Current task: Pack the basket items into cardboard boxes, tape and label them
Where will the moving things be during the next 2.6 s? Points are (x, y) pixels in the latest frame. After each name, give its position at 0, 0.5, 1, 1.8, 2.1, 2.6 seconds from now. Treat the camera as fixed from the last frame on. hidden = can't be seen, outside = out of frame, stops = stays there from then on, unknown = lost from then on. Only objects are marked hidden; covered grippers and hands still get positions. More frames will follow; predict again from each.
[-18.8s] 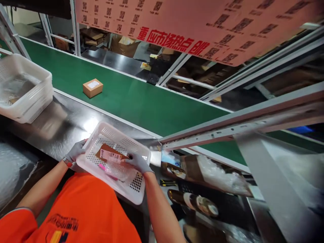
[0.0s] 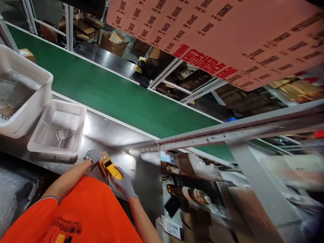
small brown cardboard box: hidden hidden (108, 168) (117, 173) (104, 161) (106, 169)
yellow tape dispenser: hidden (110, 170) (122, 187) (135, 181) (121, 173) (119, 173)

